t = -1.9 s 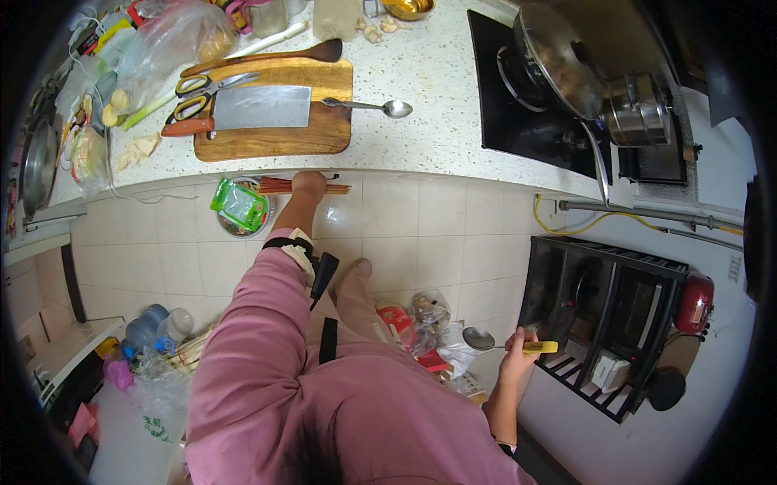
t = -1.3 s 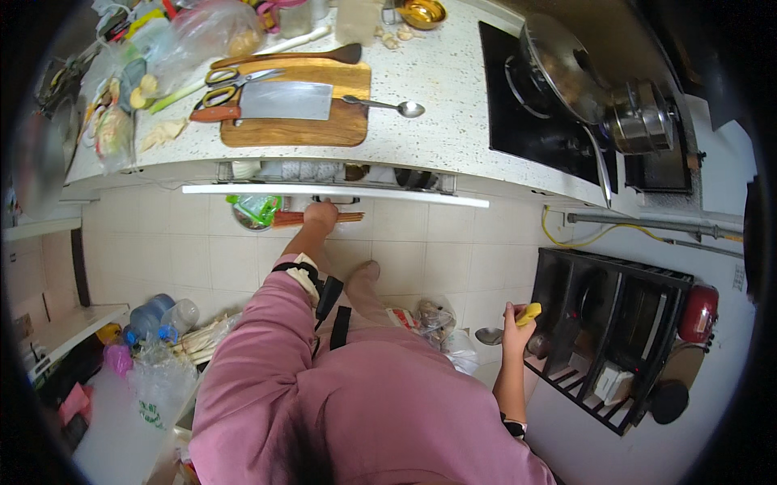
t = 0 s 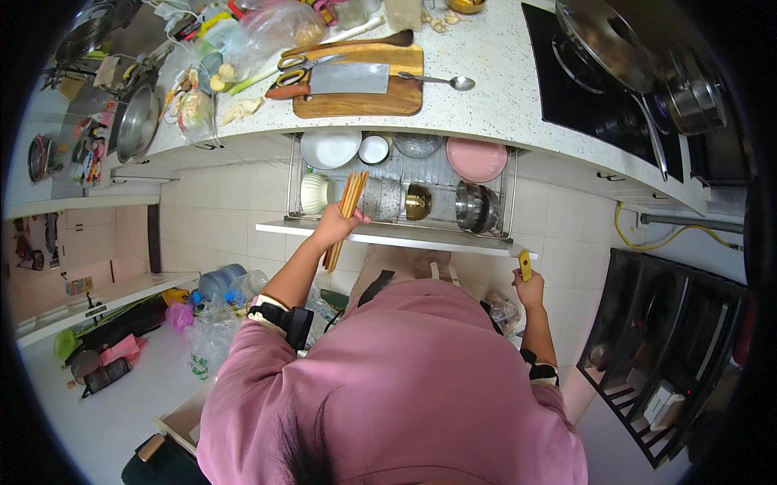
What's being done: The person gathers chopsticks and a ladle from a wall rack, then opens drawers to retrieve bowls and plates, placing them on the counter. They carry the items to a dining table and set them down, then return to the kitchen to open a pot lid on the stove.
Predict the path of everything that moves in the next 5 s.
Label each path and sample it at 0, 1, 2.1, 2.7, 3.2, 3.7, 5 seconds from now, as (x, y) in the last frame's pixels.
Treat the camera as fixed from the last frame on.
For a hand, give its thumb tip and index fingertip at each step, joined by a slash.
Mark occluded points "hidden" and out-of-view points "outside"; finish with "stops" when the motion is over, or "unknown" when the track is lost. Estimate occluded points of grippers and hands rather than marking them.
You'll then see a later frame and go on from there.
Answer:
bundle of light wooden chopsticks: (346, 216) (349, 250) (348, 198) (281, 182) (130, 206) (85, 194) (69, 121)
reddish-brown chopsticks: hidden hidden hidden hidden hidden (78, 205) (35, 135)
ladle with yellow handle: (524, 273) (499, 270) (503, 252) (354, 210) (154, 214) (98, 205) (73, 137)
white drawer with assorted bowls and pink plates: (396, 240) (396, 240) (400, 187) (403, 140) stops
left hand: (357, 220)/(358, 219) (347, 255)/(352, 251) (353, 200)/(359, 193) (292, 167)/(296, 165) (119, 198)/(130, 193) (82, 202)/(84, 199) (38, 127)/(39, 126)
right hand: (517, 275)/(514, 274) (493, 270)/(497, 270) (499, 254)/(495, 248) (334, 225)/(334, 207) (152, 232)/(154, 222) (95, 213)/(94, 210) (71, 135)/(73, 130)

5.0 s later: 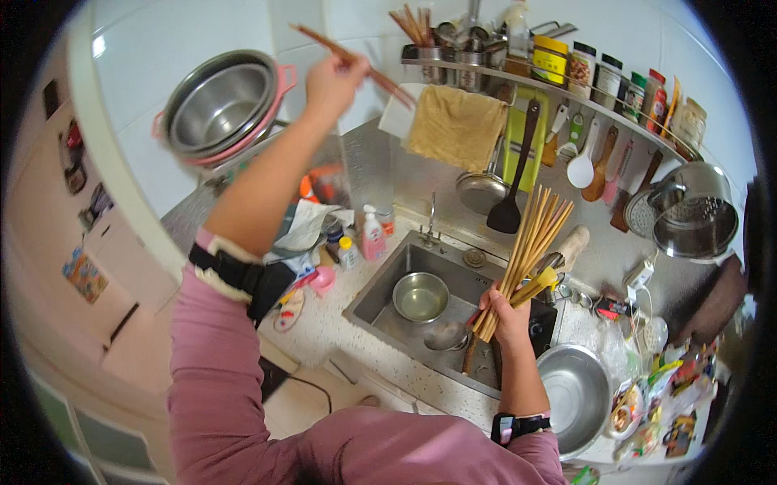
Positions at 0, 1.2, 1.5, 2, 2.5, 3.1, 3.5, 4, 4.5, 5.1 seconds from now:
bundle of light wooden chopsticks: (522, 258) outside outside outside hidden hidden hidden hidden hidden hidden
reddish-brown chopsticks: (352, 64) (450, 77) (494, 90) hidden hidden hidden hidden hidden hidden hidden
ladle with yellow handle: (498, 312) outside outside outside hidden hidden hidden hidden hidden hidden
left hand: (368, 65)/(363, 65) (489, 72)/(497, 71) outside outside unknown
right hand: (492, 292)/(495, 286) outside outside outside unknown

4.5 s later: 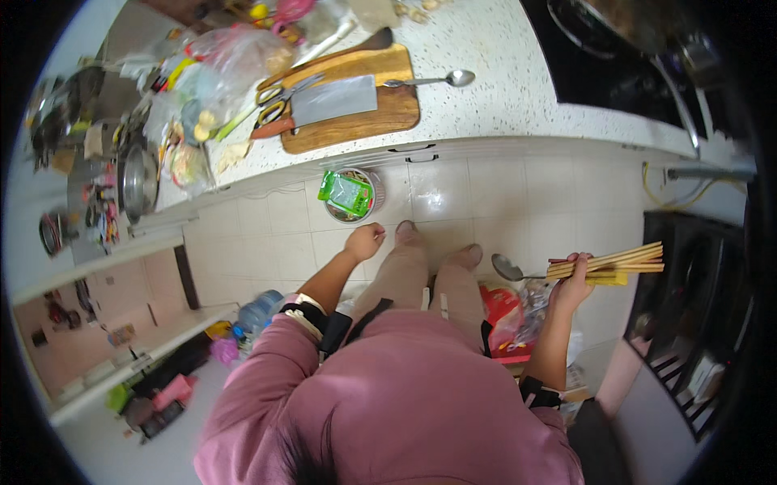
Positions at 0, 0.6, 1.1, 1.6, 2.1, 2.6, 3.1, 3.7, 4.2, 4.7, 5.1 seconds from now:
bundle of light wooden chopsticks: (606, 261) (524, 284) (500, 275) (509, 267) (536, 225) (535, 212) (536, 229) (536, 227) (539, 227) (550, 238) (555, 238)
ladle with yellow handle: (559, 278) (498, 280) (477, 270) (487, 264) (517, 230) (512, 222) (510, 233) (511, 232) (512, 231) (525, 243) (534, 248)
white drawer with blue and white bowls: (421, 159) (421, 159) (420, 161) (423, 172) (424, 173) (426, 172) (430, 169) (430, 169) (431, 169) (428, 197) (430, 220)
pink waste bin with green packet: (352, 194) (352, 194) (352, 194) (352, 194) (352, 194) (352, 194) (353, 211) (332, 215) (343, 223) stops
left hand: (382, 238)/(379, 234) (421, 180)/(424, 157) (420, 177)/(421, 164) (424, 189)/(425, 176) (426, 189)/(424, 178) (428, 191)/(430, 180) (381, 216)/(377, 208) (351, 212)/(349, 205) (428, 184)/(428, 172) (430, 210)/(426, 194) (428, 231)/(427, 219)
right hand: (582, 255)/(583, 255) (504, 272)/(509, 275) (482, 264)/(485, 266) (491, 257)/(494, 258) (518, 219)/(521, 220) (518, 212)/(522, 210) (525, 222)/(525, 221) (525, 222)/(526, 221) (527, 221)/(527, 220) (538, 232)/(538, 231) (539, 233)/(540, 233)

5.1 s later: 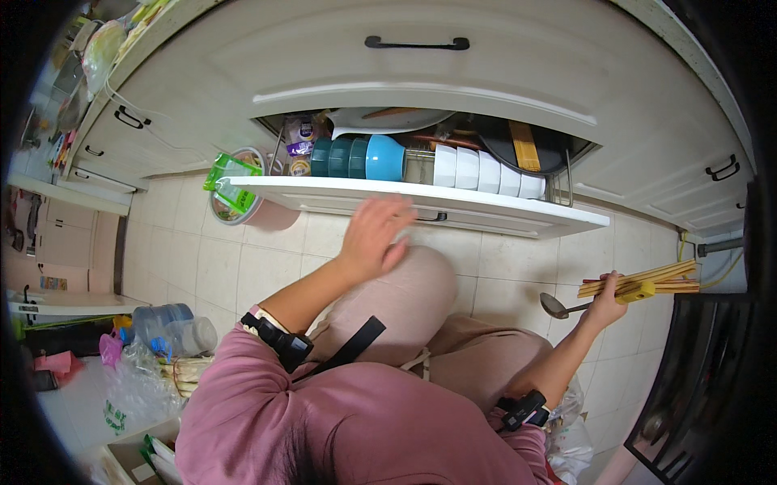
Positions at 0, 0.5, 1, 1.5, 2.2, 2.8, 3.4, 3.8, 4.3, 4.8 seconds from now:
bundle of light wooden chopsticks: (639, 281) (631, 263) (626, 254) (614, 250) stops
ladle with yellow handle: (599, 302) (593, 300) (587, 293) stops
white drawer with blue and white bowls: (416, 212) (413, 230) stops
round black pan: (522, 144) (522, 144) (522, 144) (522, 144) (522, 144) (522, 144) (522, 144) (525, 160) stops
left hand: (406, 237)/(410, 206) (389, 225)/(392, 210) (405, 218)/(395, 215) (442, 203)/(446, 169) (458, 202)/(486, 195) (499, 215)/(528, 210) (508, 186)/(495, 197) (492, 172)/(482, 173) (460, 163)/(442, 151) (463, 182)/(452, 177)
right hand: (613, 273)/(611, 275) (603, 265)/(603, 268) (595, 258)/(596, 259) (585, 257)/(587, 256) (584, 256)/(586, 256) (583, 257)/(583, 257) (583, 256)/(583, 256) (585, 255)/(585, 256) stops

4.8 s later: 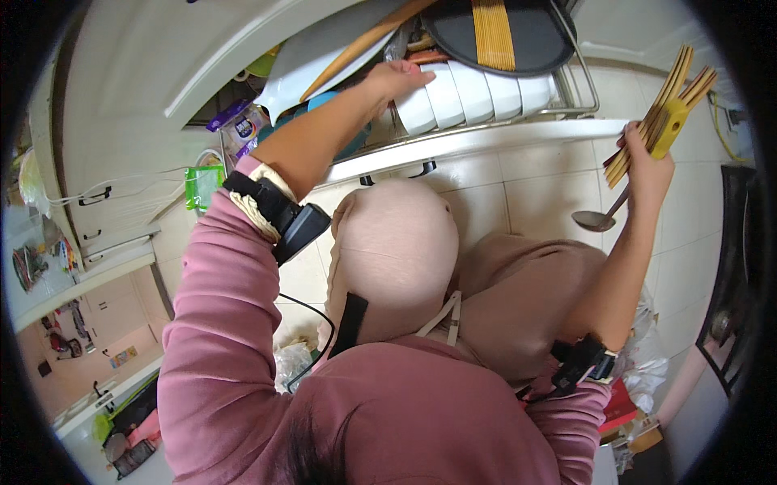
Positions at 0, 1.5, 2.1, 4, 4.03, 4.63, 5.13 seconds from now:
bundle of light wooden chopsticks: (659, 116) (653, 112) (655, 113) (718, 203) (717, 203) (701, 181) (695, 177)
ladle with yellow handle: (633, 181) (638, 180) (638, 182) (665, 204) (664, 204) (650, 199) (647, 195)
white drawer with assorted bowls and pink plates: outside outside outside (296, 255) (302, 252) stops
stack of speckled white bowls: hidden hidden hidden (190, 141) (190, 141) (190, 141) (232, 104)
left hand: (434, 79)/(420, 78) (426, 82)/(419, 83) (418, 82)/(412, 73) (348, 291)/(355, 285) (339, 308)/(345, 308) (180, 104)/(184, 121) (238, 82)/(236, 83)
right hand: (629, 125)/(627, 130) (629, 126)/(628, 132) (629, 129)/(628, 133) (690, 174)/(690, 177) (690, 172)/(690, 176) (670, 160)/(673, 161) (661, 158)/(663, 156)

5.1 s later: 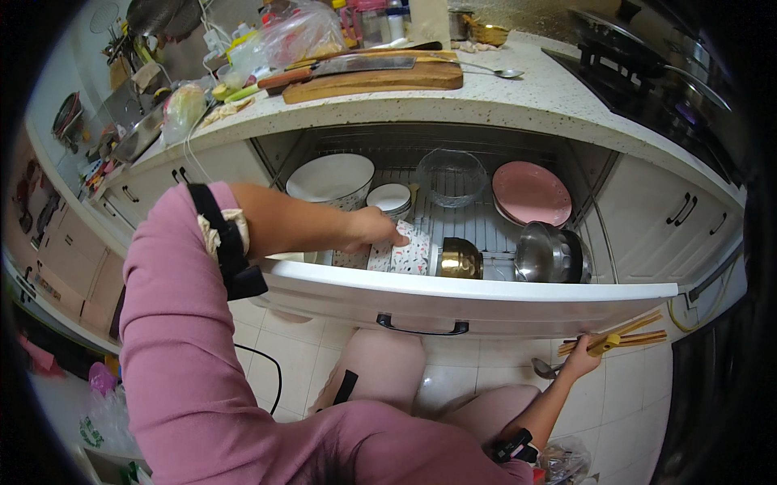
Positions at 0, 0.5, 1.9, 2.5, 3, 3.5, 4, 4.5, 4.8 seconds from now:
bundle of light wooden chopsticks: (612, 339) (610, 333) (607, 333) (609, 337) (601, 333) (596, 329) (595, 328) (588, 322) (588, 322)
ladle with yellow handle: (577, 359) (573, 352) (571, 352) (571, 356) (565, 357) (561, 357) stops
white drawer with assorted bowls and pink plates: (422, 323) (422, 323) (422, 323) (420, 326) (432, 232) (436, 191) (437, 181) stops
white drawer with blue and white bowls: (429, 309) (429, 309) (429, 309) (429, 309) (429, 309) (429, 309) (429, 309) (425, 311) (420, 322)
stack of speckled white bowls: (401, 250) (414, 169) (409, 56) (409, 56) hidden hidden hidden hidden hidden
left hand: (404, 241)/(400, 239) (399, 123)/(407, 128) (466, 36)/outside (398, 337)/(416, 334) (412, 255)/(427, 235) (426, 214)/(430, 189) (425, 223)/(431, 190) (409, 301)/(397, 293) (407, 319)/(394, 310)
right hand: (587, 335)/(590, 334) (581, 331)/(585, 330) (578, 330)/(581, 329) (582, 332)/(583, 332) (574, 332)/(576, 333) (568, 332)/(570, 334) (566, 331)/(567, 333) stops

